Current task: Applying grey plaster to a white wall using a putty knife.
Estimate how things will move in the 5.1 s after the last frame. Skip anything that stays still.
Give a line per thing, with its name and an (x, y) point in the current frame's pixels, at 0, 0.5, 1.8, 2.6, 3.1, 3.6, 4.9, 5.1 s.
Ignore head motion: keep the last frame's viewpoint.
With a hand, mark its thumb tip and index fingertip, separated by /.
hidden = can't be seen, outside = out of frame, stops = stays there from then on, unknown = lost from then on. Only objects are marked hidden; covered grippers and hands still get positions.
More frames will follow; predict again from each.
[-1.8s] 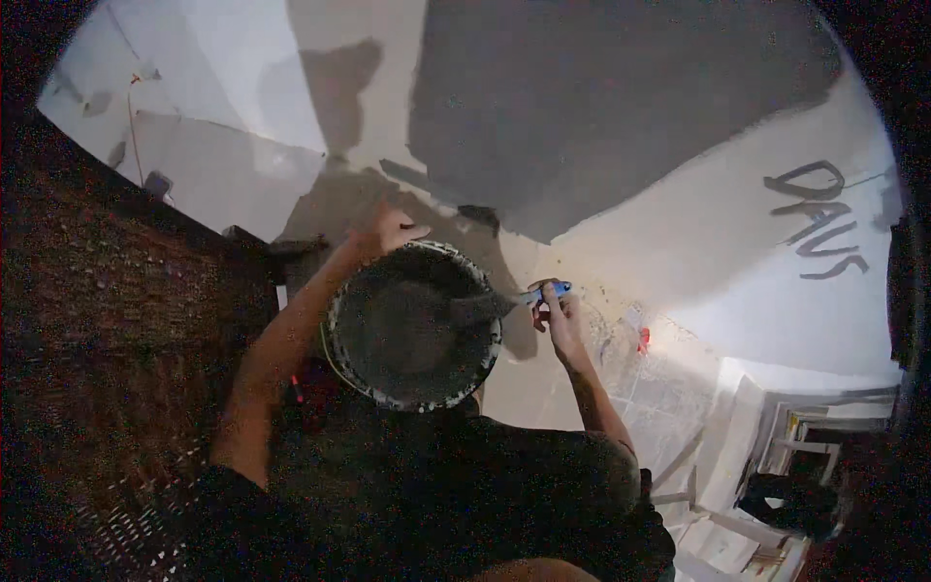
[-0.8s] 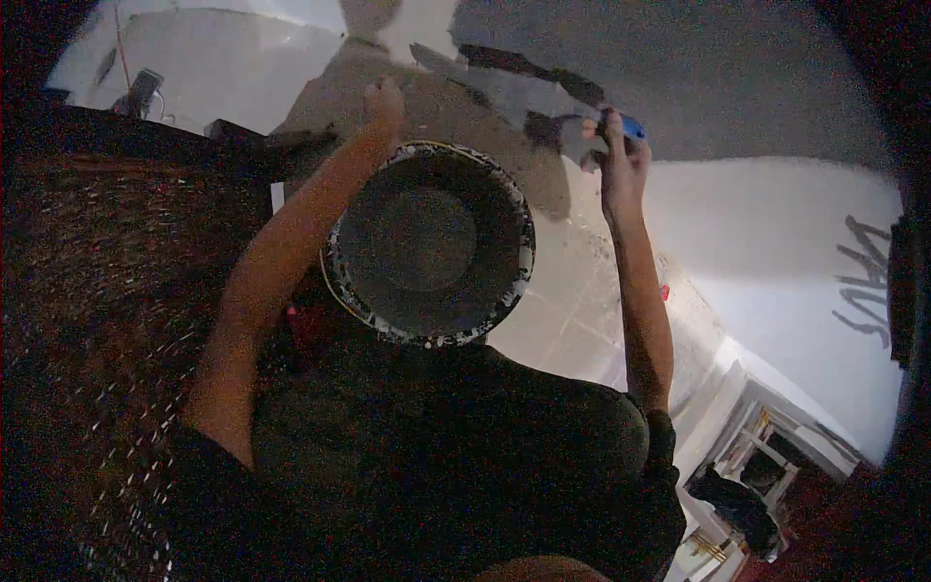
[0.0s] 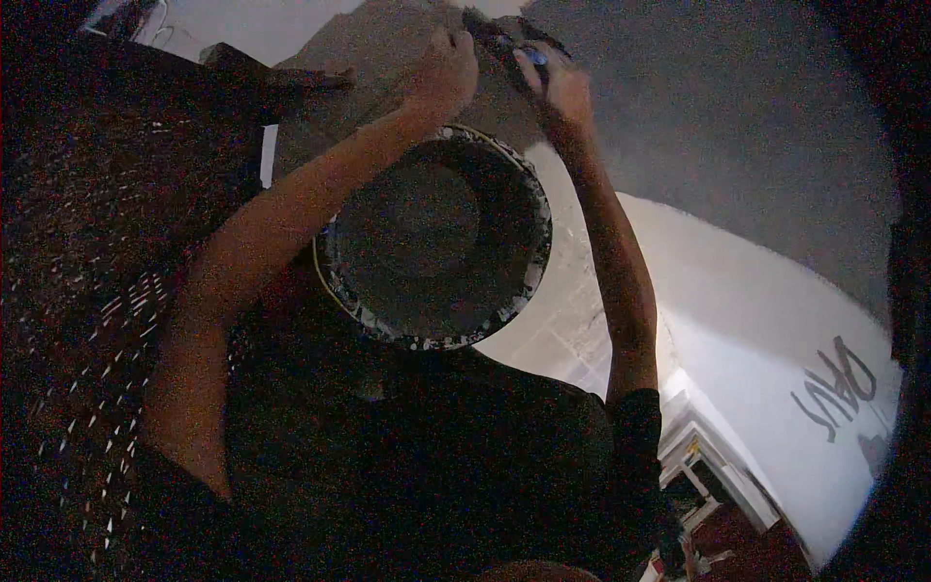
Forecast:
blue-handled putty knife or brush: (516, 49) (559, 16) (525, 57) (591, 33) (591, 57) (547, 69) (555, 59) (523, 53)
right hand: (517, 55)/(526, 42) (554, 23)/(566, 8) (522, 63)/(533, 51) (578, 31)/(590, 20) (584, 57)/(594, 43) (548, 72)/(554, 56) (554, 62)/(571, 49) (524, 56)/(544, 47)

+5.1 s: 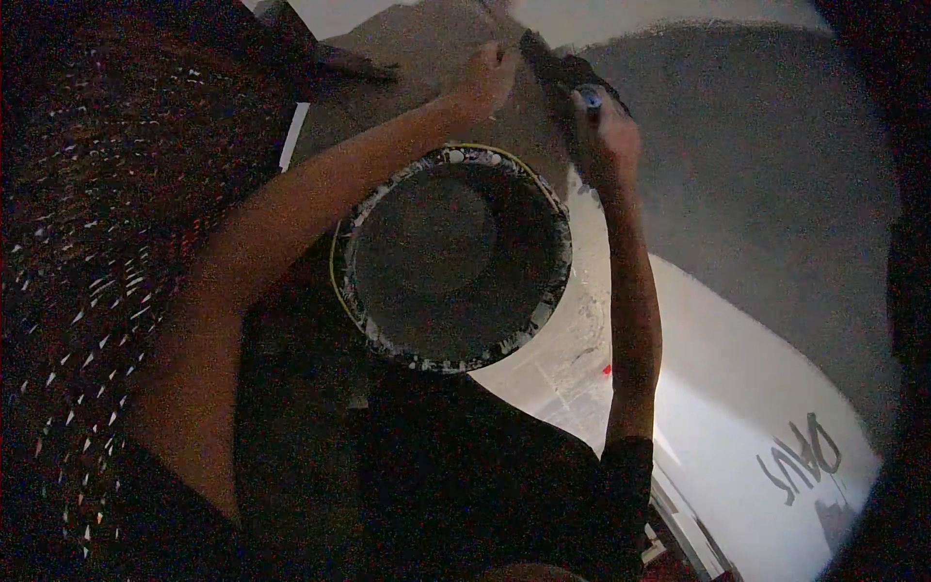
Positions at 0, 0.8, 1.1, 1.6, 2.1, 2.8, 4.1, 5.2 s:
blue-handled putty knife or brush: (576, 93) (597, 115) (568, 117) (637, 154) (581, 109) (587, 99) (580, 52) (698, 64)
left hand: (512, 67)/(507, 64) (508, 74)/(516, 45) (509, 75)/(512, 48) (505, 69)/(502, 52) (507, 73)/(508, 54) (514, 67)/(504, 67) (503, 75)/(505, 50) (494, 82)/(505, 59)
right hand: (577, 97)/(596, 92) (603, 122)/(613, 108) (565, 134)/(572, 115) (625, 157)/(638, 142) (577, 117)/(587, 105) (580, 99)/(592, 88) (581, 57)/(592, 50) (667, 33)/(679, 26)

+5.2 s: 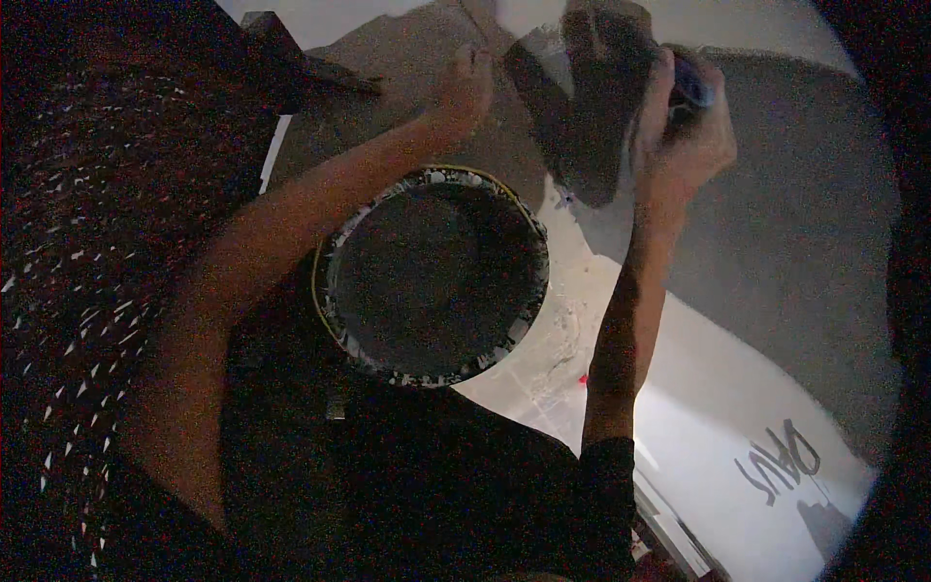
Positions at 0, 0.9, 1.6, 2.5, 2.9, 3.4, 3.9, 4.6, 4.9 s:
blue-handled putty knife or brush: (675, 77) (677, 61) (702, 78) (799, 81) (530, 50) (534, 67) outside (489, 11) outside
left hand: (463, 91)/(475, 67) (466, 77)/(459, 47) (463, 62)/(451, 48) (435, 22)/(434, 36) (434, 27)/(434, 40) (552, 70)/(522, 85) (477, 22)/(479, 35) (474, 23)/(471, 28) outside/(530, 6)
right hand: (643, 46)/(656, 37) (651, 49)/(665, 39) (684, 70)/(696, 53) (783, 112)/(805, 81) (544, 84)/(519, 49) (510, 121)/(494, 90) (540, 245)/(559, 229) (566, 288)/(571, 282) (565, 286)/(569, 279)

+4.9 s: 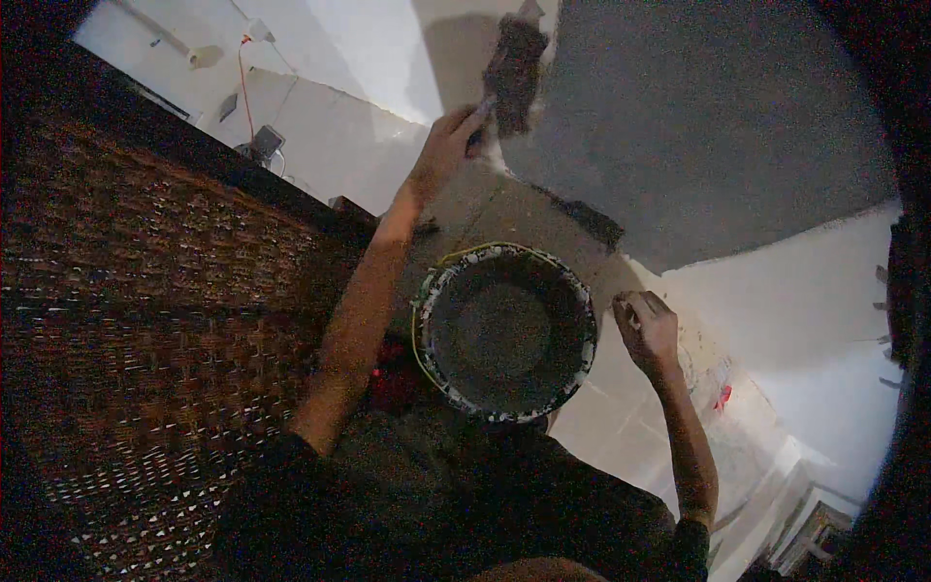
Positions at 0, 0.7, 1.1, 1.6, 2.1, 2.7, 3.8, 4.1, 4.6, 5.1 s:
blue-handled putty knife or brush: (484, 111) (491, 108) (484, 166) (471, 182) (492, 161) (495, 164) (489, 136) (494, 139) (487, 135) (491, 143)
left hand: (471, 112)/(481, 127) (489, 116)/(499, 124) (481, 177)/(479, 182) (480, 190)/(476, 196) (492, 175)/(494, 174) (491, 176)/(488, 179) (479, 154)/(469, 144) (480, 158)/(470, 156) (472, 151)/(464, 151) (490, 158)/(487, 157)
right hand: (622, 305)/(621, 297) (626, 306)/(625, 297) (627, 302)/(631, 295) (597, 246)/(599, 234) (600, 246)/(601, 233) (600, 252)/(601, 242) (604, 263)/(607, 251) (603, 263)/(608, 250) (604, 262)/(609, 251) (615, 255)/(616, 242)

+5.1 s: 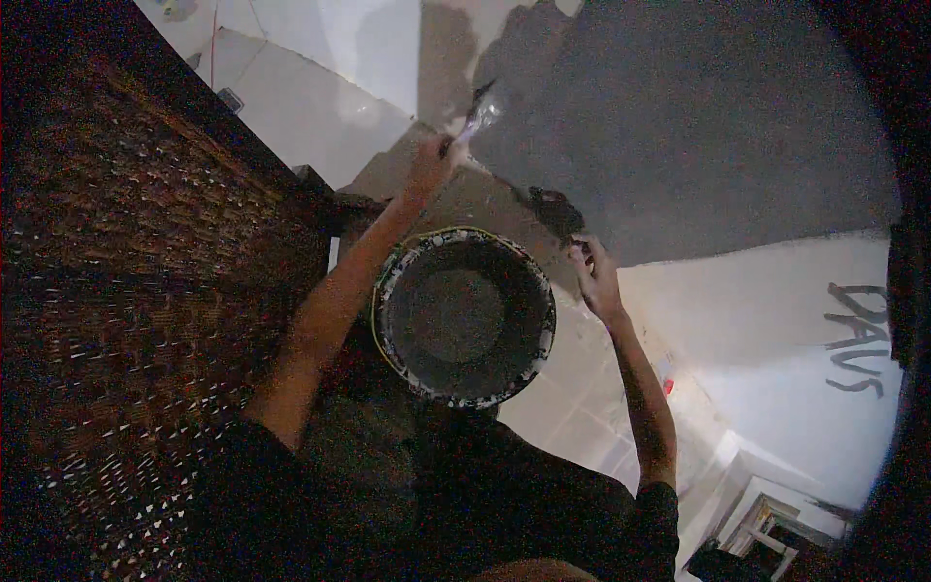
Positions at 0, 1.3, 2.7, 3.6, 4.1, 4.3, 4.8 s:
blue-handled putty knife or brush: (465, 128) (451, 128) (430, 69) (397, 130) (365, 144) (399, 128) (547, 142)
left hand: (463, 143)/(459, 141) (446, 135)/(451, 144) (425, 78)/(434, 83) (397, 135)/(400, 137) (393, 154)/(396, 161) (394, 131)/(393, 139) (514, 138)/(537, 147)
right hand: (576, 250)/(577, 238) (579, 253)/(579, 247) (567, 255)/(567, 256) (568, 257)/(569, 257) (572, 253)/(572, 252) (573, 230)/(573, 228) (530, 187)/(535, 171)

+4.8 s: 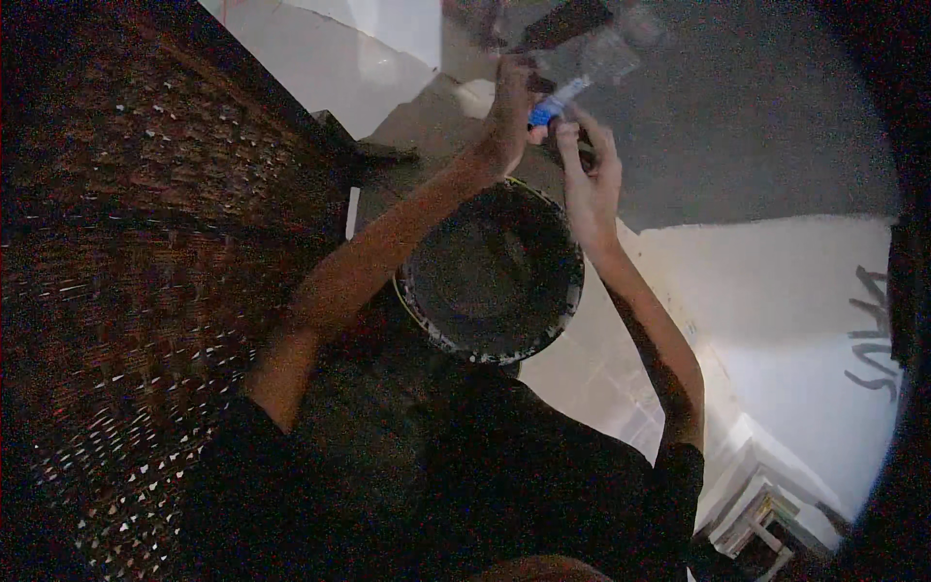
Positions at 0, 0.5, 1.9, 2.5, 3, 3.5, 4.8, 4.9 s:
blue-handled putty knife or brush: (576, 87) (656, 165) (546, 268) (578, 244) (581, 154) (510, 44) (532, 37) (541, 43)
left hand: (541, 82)/(565, 94) (485, 107)/(501, 104) (494, 164)/(501, 167) (479, 137)/(467, 138) (424, 95)/(418, 98) (419, 82)/(417, 99) (420, 58)/(434, 73) (432, 59)/(442, 72)
right hand: (559, 131)/(564, 116) (643, 198)/(638, 195) (576, 283)/(582, 274) (607, 258)/(613, 253) (605, 169)/(602, 176) (513, 51)/(523, 55) (552, 60)/(570, 62) (543, 54)/(560, 55)

